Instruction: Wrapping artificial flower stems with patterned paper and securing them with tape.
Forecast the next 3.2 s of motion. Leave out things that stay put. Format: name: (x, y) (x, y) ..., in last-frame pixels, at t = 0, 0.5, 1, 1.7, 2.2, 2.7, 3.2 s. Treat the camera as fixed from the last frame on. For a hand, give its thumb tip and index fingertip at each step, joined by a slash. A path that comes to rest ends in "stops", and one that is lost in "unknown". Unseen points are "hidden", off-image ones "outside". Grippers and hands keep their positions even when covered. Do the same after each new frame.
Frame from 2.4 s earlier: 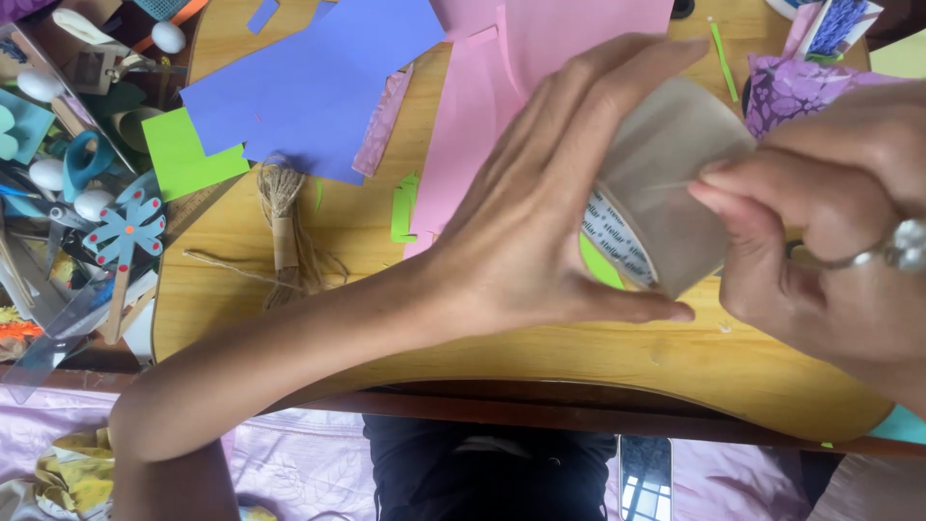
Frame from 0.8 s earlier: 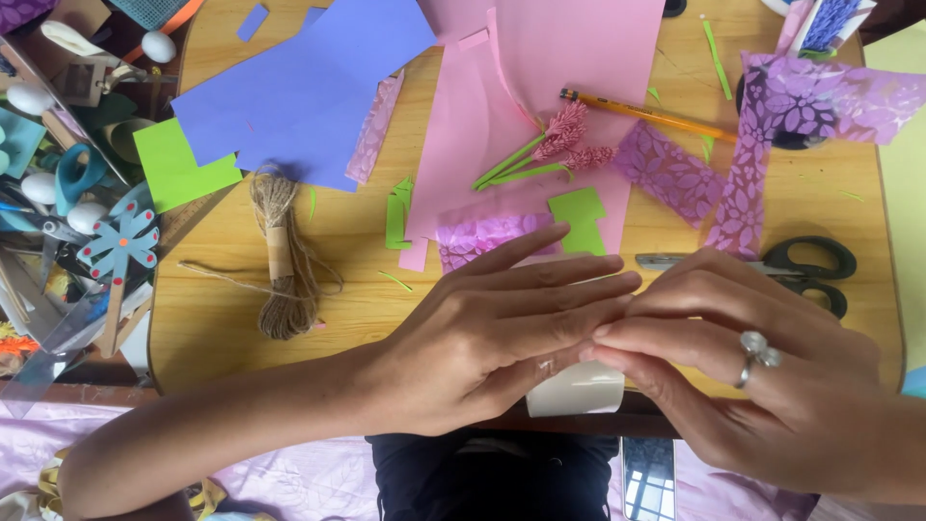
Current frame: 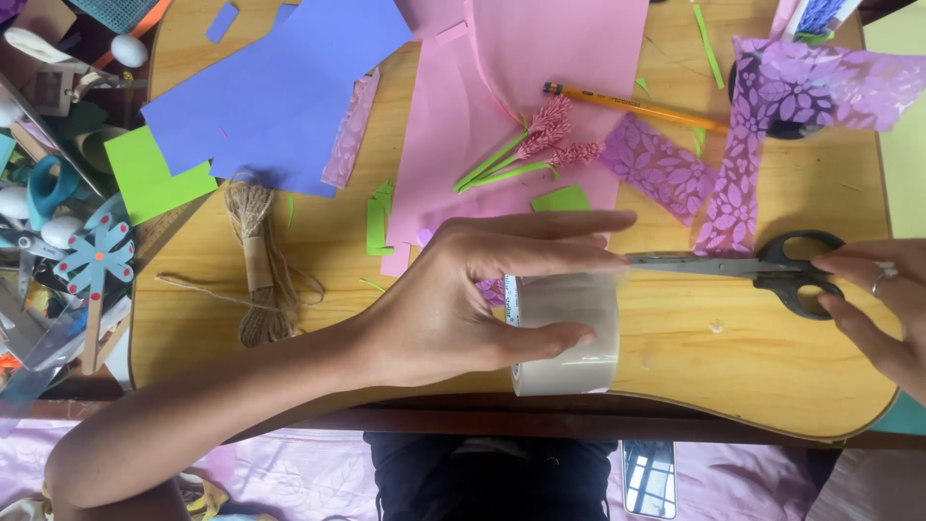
roll of clear tape: (564, 330) (554, 311) (539, 304) (525, 297) stops
black-handled scissors: (752, 269) (750, 272) (788, 262) (700, 244) (713, 247) stops
left hand: (590, 342)/(628, 262) (592, 325)/(631, 279) (583, 318)/(621, 227) stops
right hand: (831, 292)/(820, 252) (804, 302)/(800, 266) (813, 341)/(786, 224) (774, 326)/(724, 241) (759, 257)/(796, 258) (791, 292)/(791, 257) (793, 312)/(750, 240)

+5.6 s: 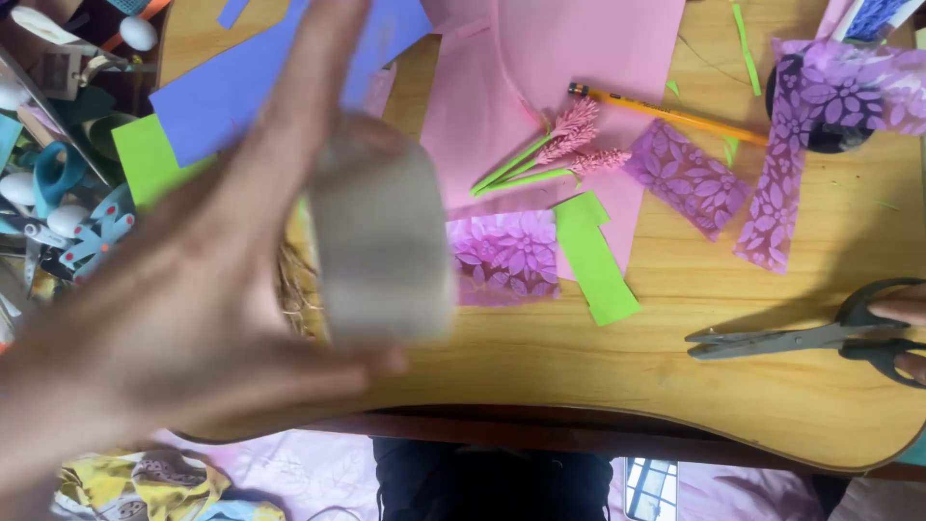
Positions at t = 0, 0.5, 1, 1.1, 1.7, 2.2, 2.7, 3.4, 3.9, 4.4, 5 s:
roll of clear tape: (373, 232) (290, 152) stops
purple floral patterned paper: (502, 258) (502, 258) (502, 258) (502, 258) (502, 258) (502, 258) (502, 258) (482, 275) (599, 178) (663, 167) (645, 190)
small strip of clear tape: hidden hidden hidden hidden hidden hidden (565, 196) (525, 174) hidden hidden hidden
left hand: (382, 360)/(371, 0) (308, 227)/(427, 87) (524, 382)/(677, 203) (544, 396)/(707, 222) (545, 344)/(660, 187) (514, 300)/(619, 165) (445, 236)/(459, 209) (431, 323)/(422, 347) (536, 272)/(555, 235) (637, 225)/(613, 228) (641, 261)/(638, 224)

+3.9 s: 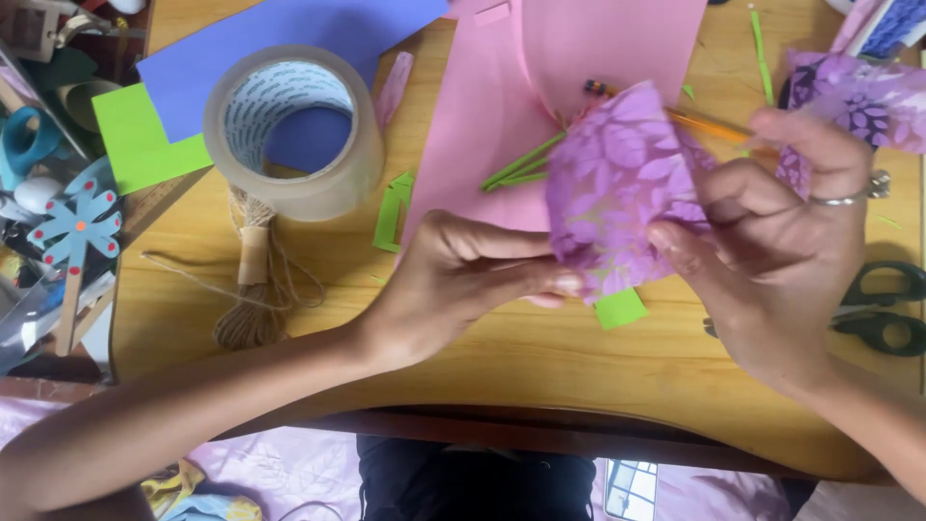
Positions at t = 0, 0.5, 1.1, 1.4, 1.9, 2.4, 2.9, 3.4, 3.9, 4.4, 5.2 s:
purple floral patterned paper: (625, 188) (690, 180) (667, 202) (678, 211) (673, 202) (659, 195) (683, 243) (662, 184) (668, 198) (697, 215) (671, 169)
left hand: (561, 283)/(581, 246) (673, 241)/(645, 242) (671, 278)/(669, 239) (641, 246)/(657, 228) (648, 238)/(654, 231) (660, 254)/(664, 231) (662, 293)/(670, 277) (648, 242)/(655, 216) (650, 260)/(662, 235) (640, 268)/(664, 238) (663, 237)/(670, 208)
right hand: (655, 223)/(763, 133) (757, 247)/(880, 174) (658, 276)/(734, 220) (657, 251)/(737, 206) (661, 267)/(797, 190) (646, 272)/(761, 142) (666, 253)/(760, 140) (673, 248)/(678, 238) (641, 241)/(670, 235) (657, 241)/(681, 242) (700, 244)/(743, 194)

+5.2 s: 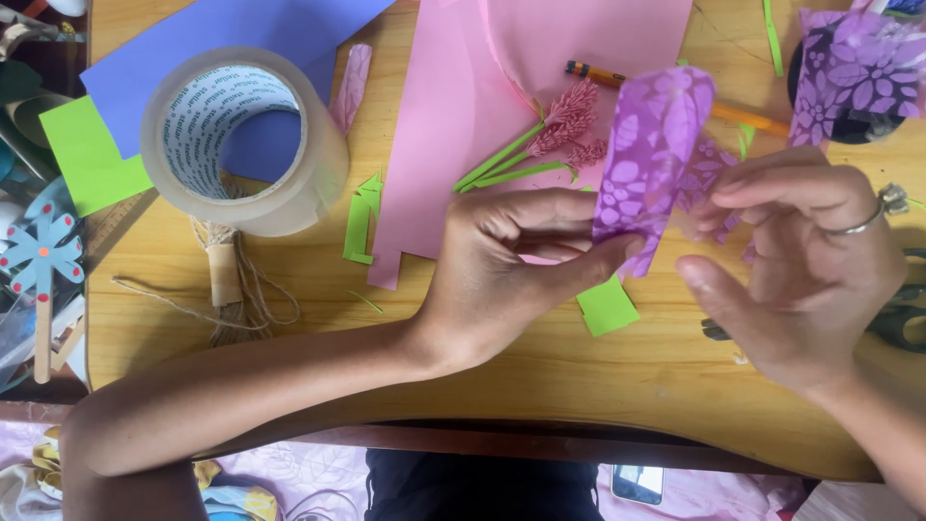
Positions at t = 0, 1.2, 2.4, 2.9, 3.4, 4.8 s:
black-handled scissors: (890, 310) (890, 310) (890, 310) (865, 318) outside hidden
purple floral patterned paper: (650, 169) (661, 209) (633, 184) (637, 180) (643, 202) (622, 196)
small strip of clear tape: hidden hidden (675, 231) (686, 226) (691, 262) hidden
left hand: (637, 253)/(643, 221) (632, 260)/(650, 264) (635, 246)/(641, 226) (642, 246)/(636, 240) (651, 271)/(658, 241) (637, 258)/(647, 229)
right hand: (686, 250)/(734, 195) (656, 258)/(677, 235) unknown

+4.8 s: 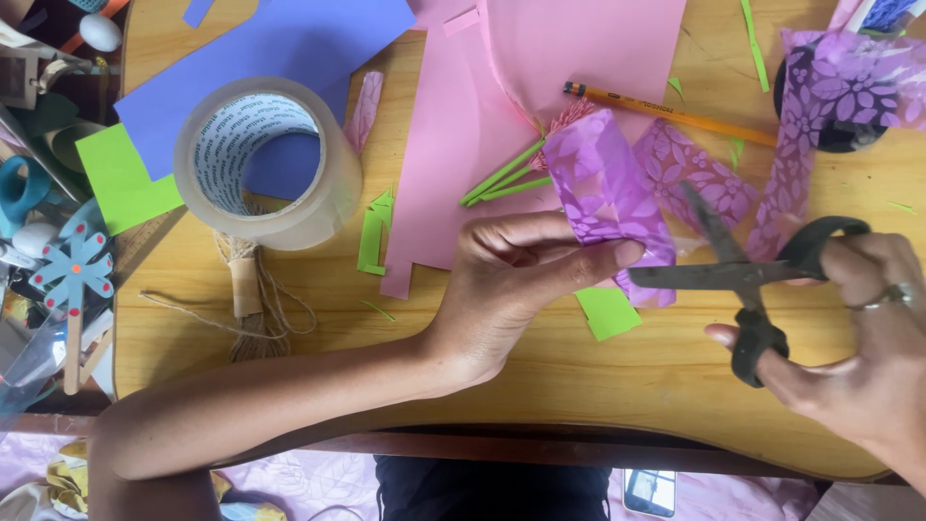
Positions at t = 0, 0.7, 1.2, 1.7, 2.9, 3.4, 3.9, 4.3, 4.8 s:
black-handled scissors: (745, 275) (709, 271) (718, 269) (767, 307) (697, 386) stops
purple floral patterned paper: (609, 205) (617, 220) (618, 222) (562, 183) (430, 188) (432, 186) (600, 215) (652, 236) (659, 224)
left hand: (624, 261)/(632, 234) (619, 278)/(632, 247) (619, 277)/(626, 252) (575, 243)/(589, 196) (454, 239)/(463, 218) (454, 233)/(459, 217) (606, 269)/(603, 248) (669, 291)/(661, 268) (679, 306)/(678, 261)
right hand: (719, 326)/(789, 247) (715, 308)/(754, 231) (730, 290)/(761, 239) (802, 336)/(826, 295) (903, 233)/(889, 233) unknown

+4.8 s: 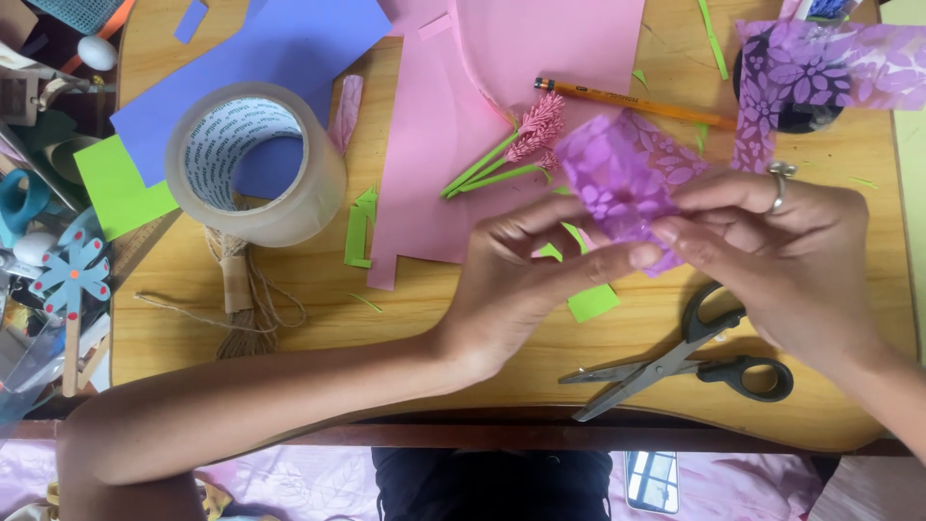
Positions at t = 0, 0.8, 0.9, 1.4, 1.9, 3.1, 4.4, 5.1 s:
black-handled scissors: (677, 357) (677, 357) (677, 357) (677, 357) (774, 396) (731, 267) (904, 209) (804, 322)
purple floral patterned paper: (622, 192) (649, 235) (624, 242) (636, 231) (613, 210) (667, 274) (636, 295) (469, 275)
left hand: (638, 260)/(638, 222) (645, 248)/(650, 225) (636, 240)/(637, 209) (642, 240)/(618, 231) (620, 221)/(613, 203) (666, 285)/(670, 250) (578, 290)/(583, 261) (439, 295)/(422, 274)
right hand: (665, 236)/(666, 205) (776, 204)/(746, 120) (788, 307)/(756, 267) (776, 393)/(721, 305) (848, 392)/(830, 345) (786, 324)/(765, 238) (788, 308)/(801, 201) (878, 309)/(835, 274)

